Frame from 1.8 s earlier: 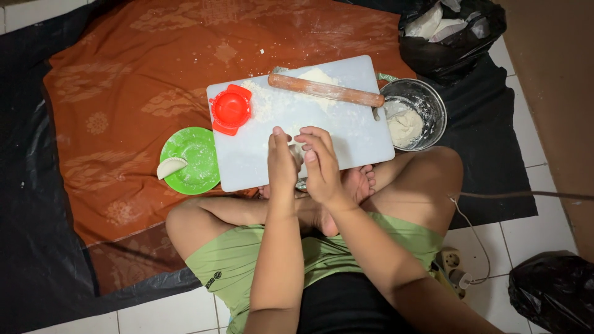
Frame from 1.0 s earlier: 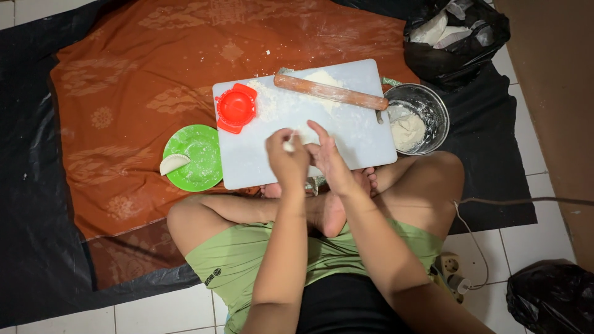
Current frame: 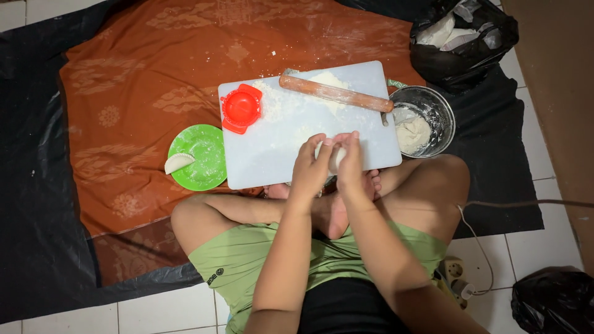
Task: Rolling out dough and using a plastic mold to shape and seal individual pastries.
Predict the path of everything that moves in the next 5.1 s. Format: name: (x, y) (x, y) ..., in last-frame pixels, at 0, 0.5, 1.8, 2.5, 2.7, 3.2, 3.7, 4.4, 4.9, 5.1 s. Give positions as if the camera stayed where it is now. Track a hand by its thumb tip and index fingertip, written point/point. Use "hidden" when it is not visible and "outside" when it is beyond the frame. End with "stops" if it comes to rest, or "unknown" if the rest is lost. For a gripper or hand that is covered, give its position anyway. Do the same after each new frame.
small white dough ball: (334, 156) (283, 150) (300, 161) (333, 158) (300, 149) (310, 162) (342, 168) (290, 169) (349, 164) (346, 164)
left hand: (329, 140)/(325, 137) (296, 135)/(297, 150) (285, 138)/(305, 158) (323, 144)/(318, 129) (305, 144)/(303, 133) (289, 134)/(304, 138) (320, 143)/(321, 132) (274, 143)/(290, 164) (312, 141)/(318, 139) (317, 142)/(317, 136)
right hand: (357, 133)/(335, 139) (334, 142)/(312, 140) (328, 150)/(311, 142) (353, 131)/(328, 144) (339, 138)/(316, 123) (320, 163)/(305, 148) (366, 131)/(347, 142) (327, 142)/(319, 142) (365, 138)/(344, 164) (365, 134)/(344, 160)

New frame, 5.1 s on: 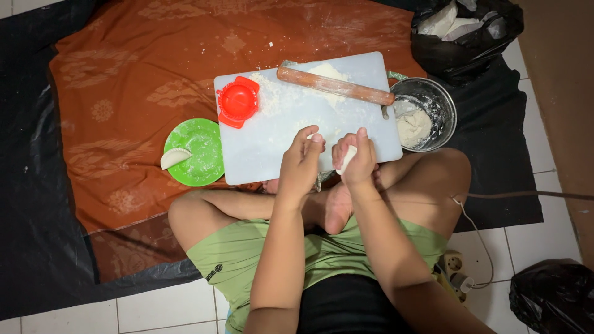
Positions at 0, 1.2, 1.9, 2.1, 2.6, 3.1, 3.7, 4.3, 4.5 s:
small white dough ball: (347, 160) (339, 157) (283, 148) (299, 162) (342, 150) (315, 142) (318, 154) (339, 145) (300, 138)
left hand: (318, 137)/(318, 130) (314, 136)/(319, 130) (290, 132)/(295, 139) (288, 134)/(294, 145) (332, 140)/(329, 132) (329, 139)/(312, 123) (302, 126)/(306, 127) (327, 130)/(322, 124) (312, 128)/(308, 123)
right hand: (367, 128)/(345, 155) (357, 133)/(342, 132) (346, 126)/(311, 127) (341, 132)/(322, 132) (363, 130)/(341, 138) (354, 126)/(329, 110) (334, 148)/(310, 134) (368, 119)/(346, 119) (358, 124)/(325, 106)

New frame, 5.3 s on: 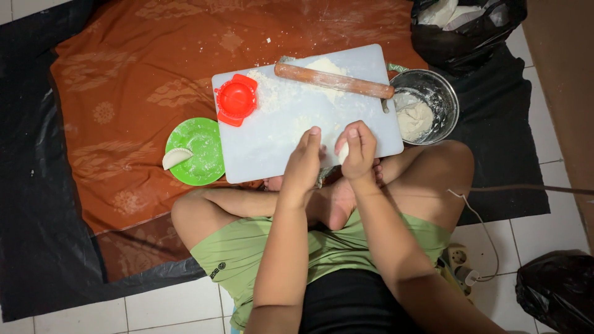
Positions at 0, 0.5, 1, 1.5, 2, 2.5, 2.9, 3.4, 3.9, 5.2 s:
small white dough ball: (343, 152) (302, 141) (307, 151) (341, 150) (296, 152) (345, 146) (333, 147) (296, 154) (343, 145) (340, 152)
left hand: (318, 126)/(318, 130) (310, 135)/(303, 124) (284, 126)/(299, 131) (315, 126)/(315, 122) (291, 133)/(297, 144) (321, 130)/(316, 130) (327, 134)/(319, 128) (291, 132)/(295, 139) (289, 129)/(320, 122) (292, 125)/(301, 120)
right hand: (355, 128)/(340, 143) (337, 137)/(322, 112) (326, 145)/(303, 135) (359, 123)/(346, 137) (339, 130)/(311, 127) (337, 134)/(331, 141) (344, 125)/(330, 130) (329, 137)/(313, 132) (327, 131)/(332, 145) (340, 131)/(332, 152)

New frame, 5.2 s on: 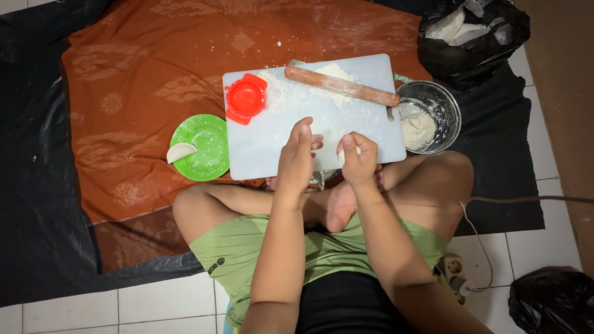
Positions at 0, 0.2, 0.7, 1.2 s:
small white dough ball: (346, 154) (340, 150) (295, 153) (344, 158)
left hand: (303, 124)/(311, 120) (326, 132)/(328, 119) (281, 131)/(295, 146) (311, 133)/(317, 131)
right hand: (347, 133)/(338, 154) (360, 127)/(340, 137) (337, 139)/(319, 132) (352, 139)/(352, 140)

